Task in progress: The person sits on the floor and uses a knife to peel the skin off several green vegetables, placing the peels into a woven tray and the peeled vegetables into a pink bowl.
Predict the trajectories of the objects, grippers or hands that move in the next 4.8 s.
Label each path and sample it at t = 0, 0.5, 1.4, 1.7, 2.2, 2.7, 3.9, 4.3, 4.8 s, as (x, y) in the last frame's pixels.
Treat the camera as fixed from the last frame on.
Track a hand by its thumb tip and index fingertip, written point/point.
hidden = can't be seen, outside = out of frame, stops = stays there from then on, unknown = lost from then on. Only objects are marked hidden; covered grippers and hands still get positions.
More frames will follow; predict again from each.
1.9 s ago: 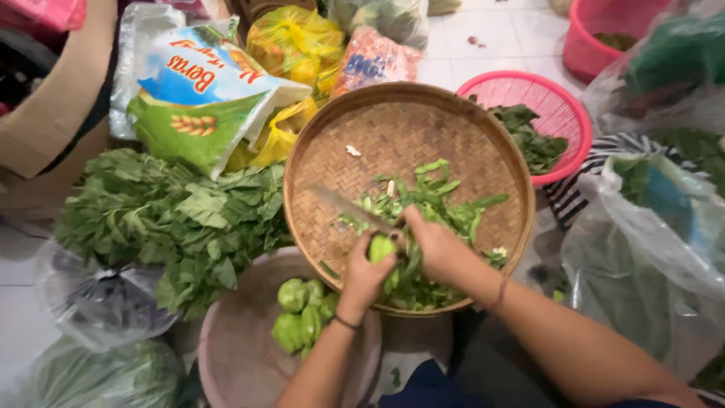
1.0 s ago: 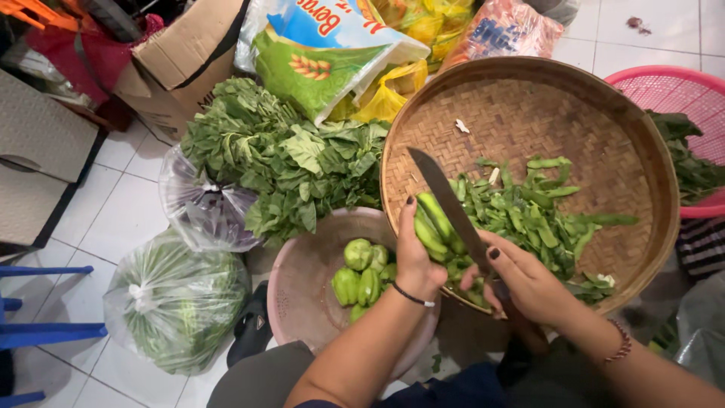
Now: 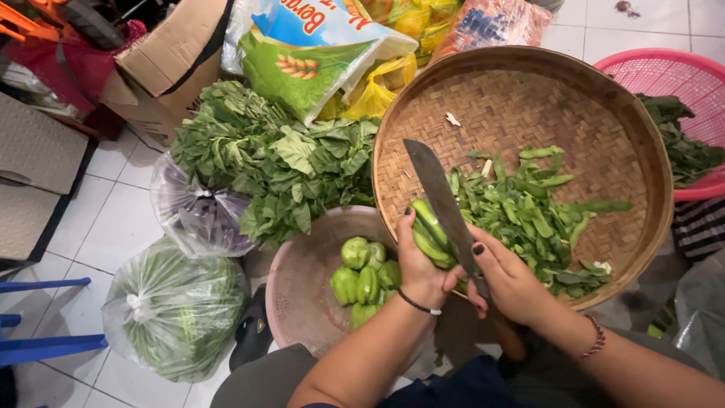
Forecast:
large knife with wooden handle: (462, 244) (469, 228) (438, 243) (439, 234) (439, 222) (447, 223) (452, 210) (496, 221) (445, 244)
green chayote: (433, 232) (429, 225) (425, 218) (421, 221) (419, 219) (420, 218) (419, 216) (425, 221) (426, 226)
left hand: (408, 209)/(443, 210) (397, 207)/(423, 200) (392, 208)/(413, 201) (397, 212)/(419, 202) (401, 209)/(408, 203) (400, 206)/(404, 199) (405, 205)/(397, 195) (395, 201)/(419, 196) (395, 210)/(410, 199)
right hand: (478, 249)/(459, 225) (484, 244)/(470, 207) (446, 264)/(452, 221) (445, 250)/(454, 214) (448, 236)/(457, 210) (463, 242)/(465, 213) (468, 238)/(461, 200) (504, 234)/(489, 190) (458, 264)/(455, 221)

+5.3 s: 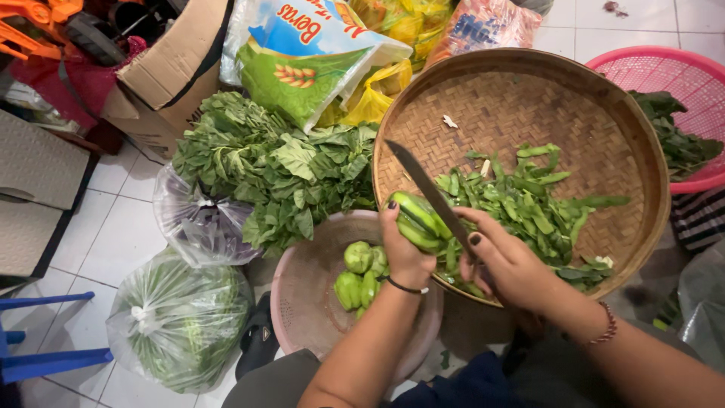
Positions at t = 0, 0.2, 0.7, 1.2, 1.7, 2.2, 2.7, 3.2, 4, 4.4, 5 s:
large knife with wooden handle: (462, 235) (462, 238) (465, 238) (462, 229) (444, 248) (441, 245) (440, 243) (441, 235) (465, 237) (462, 242) (458, 241)
left hand: (395, 205)/(409, 197) (393, 205)/(415, 197) (402, 201)/(424, 196) (383, 197)/(412, 187) (389, 205)/(410, 200) (388, 203)/(415, 202) (387, 204)/(415, 203) (398, 210)/(413, 209) (399, 197)/(425, 194) stops
right hand: (474, 240)/(454, 214) (475, 235)/(454, 206) (475, 228)/(455, 200) (470, 240)/(459, 202) (450, 266)/(446, 223) (451, 261)/(450, 225) (453, 261)/(451, 223) (451, 251)/(456, 221) (480, 239)/(454, 223) (476, 242)/(451, 220) (470, 245)/(448, 220)

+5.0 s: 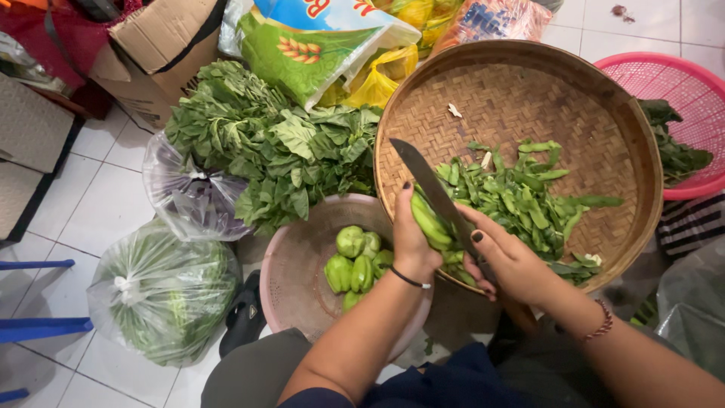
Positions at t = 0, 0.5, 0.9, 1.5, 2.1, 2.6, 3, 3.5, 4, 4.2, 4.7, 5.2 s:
large knife with wooden handle: (462, 232) (462, 233) (463, 229) (460, 232) (463, 232) (445, 240) (442, 235) (447, 227) (479, 207) (447, 240) stops
green chayote: (434, 219) (435, 217) (437, 220) (426, 211) (436, 220) (422, 207) (422, 211) (426, 211) (430, 209) stops
left hand: (407, 185)/(430, 186) (405, 192)/(419, 190) (412, 190)/(432, 190) (402, 181)/(428, 183) (406, 187)/(428, 185) (389, 193)/(414, 189) (382, 192)/(407, 188) (388, 193)/(402, 186) (397, 186)/(413, 187) (396, 184)/(409, 185) (401, 191)/(411, 188) (404, 194)/(409, 186)
right hand: (476, 237)/(454, 211) (470, 231)/(451, 207) (472, 230)/(454, 202) (471, 232)/(454, 202) (476, 234)/(455, 202) (455, 260)/(446, 208) (463, 254)/(445, 207) (455, 244)/(447, 202) (489, 223)/(480, 181) (461, 254)/(453, 203) (454, 255)/(450, 210) (453, 251)/(454, 208)

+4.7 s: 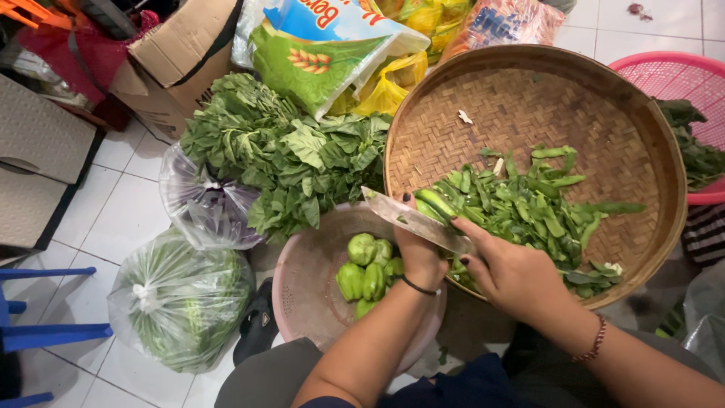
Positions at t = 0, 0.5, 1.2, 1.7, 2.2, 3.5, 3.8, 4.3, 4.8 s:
large knife with wooden handle: (455, 243) (453, 242) (450, 230) (450, 230) (458, 232) (469, 237) stops
green chayote: (436, 213) (436, 213) (441, 218) (439, 219) (429, 214) (442, 228) (440, 225) (449, 231) (442, 225)
left hand: (408, 198)/(418, 195) (411, 201)/(416, 193) (411, 203)/(426, 196) (408, 208)/(423, 203) (398, 192)/(418, 189) (416, 194)/(438, 191) (413, 194)/(431, 191) (424, 200)/(439, 195) (415, 193)/(434, 189)
right hand: (462, 263)/(457, 218) (461, 259)/(462, 215) (458, 245)/(464, 214) (458, 246)/(466, 217) (457, 245)/(453, 214) (481, 233)/(460, 206) stops

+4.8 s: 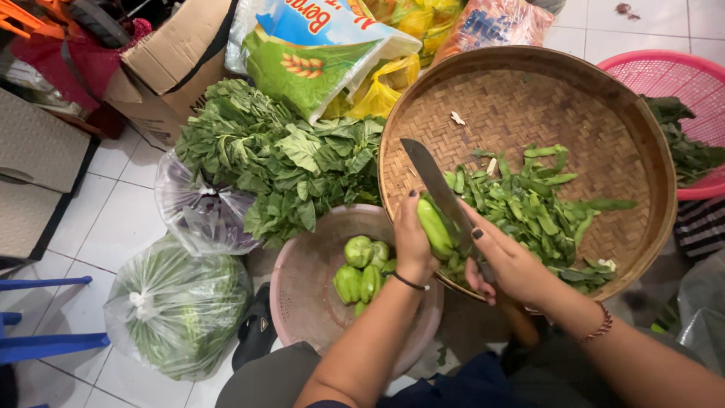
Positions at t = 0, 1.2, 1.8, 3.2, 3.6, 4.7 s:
large knife with wooden handle: (467, 236) (446, 237) (446, 237) (454, 234) (457, 220) (482, 232)
left hand: (411, 195)/(430, 191) (391, 200)/(409, 193) (394, 200)/(409, 192) (411, 197)/(425, 197) (413, 196)/(427, 190) (469, 231)/(451, 190)
right hand: (476, 236)/(456, 205) (466, 257)/(455, 210) (463, 256)/(451, 217) (474, 245)/(466, 203) (475, 240)/(461, 205) (499, 248)/(495, 190)

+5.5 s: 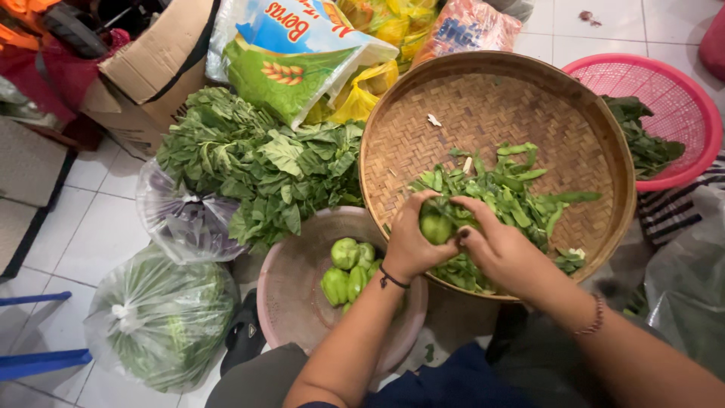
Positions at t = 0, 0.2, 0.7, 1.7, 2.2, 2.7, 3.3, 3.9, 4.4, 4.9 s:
large knife with wooden handle: (455, 220) (473, 223) (476, 230) (470, 228) (489, 190) (469, 204) (455, 221) (481, 206) (474, 210) (427, 246)
green chayote: (436, 221) (429, 219) (431, 223) (447, 232) (432, 214) (433, 223) (447, 235) (424, 212) (420, 212) (413, 209)
left hand: (456, 235)/(435, 194) (448, 230)/(430, 193) (447, 237)/(430, 194) (460, 247)/(445, 202) (443, 226)/(428, 191) (422, 215)/(422, 188) (430, 213)/(439, 198) (401, 191)/(426, 188) (392, 190)/(416, 186) (383, 190)/(409, 187)
right hand: (466, 233)/(458, 201) (486, 223)/(463, 199) (490, 224)/(461, 204) (479, 224)/(458, 203) (495, 207)/(484, 183) (482, 219)/(468, 186) (466, 238)/(461, 200) (496, 208)/(484, 189) (483, 209)/(475, 190) (444, 266)/(434, 228)

